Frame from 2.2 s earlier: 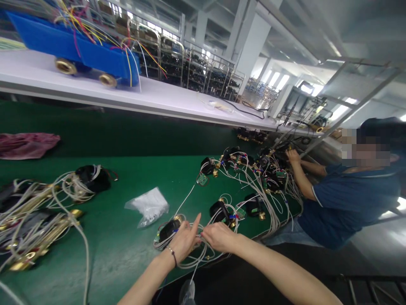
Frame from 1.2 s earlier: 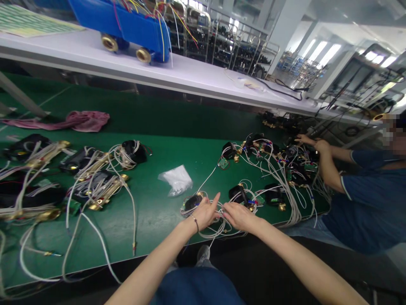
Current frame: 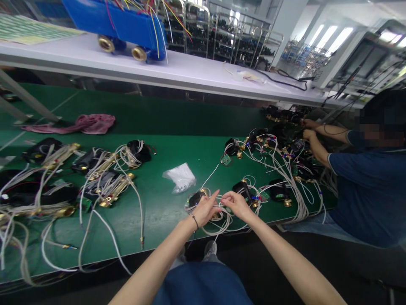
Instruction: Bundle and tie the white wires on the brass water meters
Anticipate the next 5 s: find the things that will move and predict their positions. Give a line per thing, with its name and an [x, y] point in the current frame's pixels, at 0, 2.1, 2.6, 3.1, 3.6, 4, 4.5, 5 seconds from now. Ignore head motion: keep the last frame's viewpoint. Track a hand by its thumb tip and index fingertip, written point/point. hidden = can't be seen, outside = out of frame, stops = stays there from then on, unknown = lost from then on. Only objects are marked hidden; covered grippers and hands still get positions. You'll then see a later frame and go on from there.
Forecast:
black and brass water meter with white wires: [197, 200] [201, 206] [201, 203] [202, 193] [199, 199] [201, 199] [194, 194] [182, 215]
right hand: [223, 201]/[223, 202] [242, 215]/[240, 222] [237, 215]/[235, 221] [234, 192]/[234, 196] [221, 205]/[219, 201] [226, 216]/[224, 219] [231, 221]/[225, 218] [215, 197]/[212, 190]

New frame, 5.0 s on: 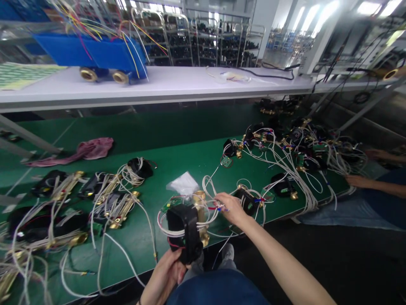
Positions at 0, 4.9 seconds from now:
left hand: [186, 248]/[185, 251] [261, 294]/[266, 299]
right hand: [218, 203]/[214, 197] [339, 294]/[335, 283]

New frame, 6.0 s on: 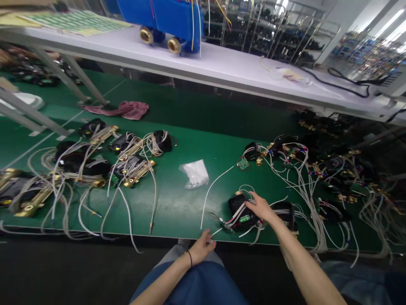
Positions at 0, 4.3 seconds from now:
black and brass water meter with white wires: [242, 212] [231, 212]
left hand: [217, 243]/[213, 230] [218, 213]/[221, 216]
right hand: [246, 203]/[248, 192] [266, 220]/[263, 217]

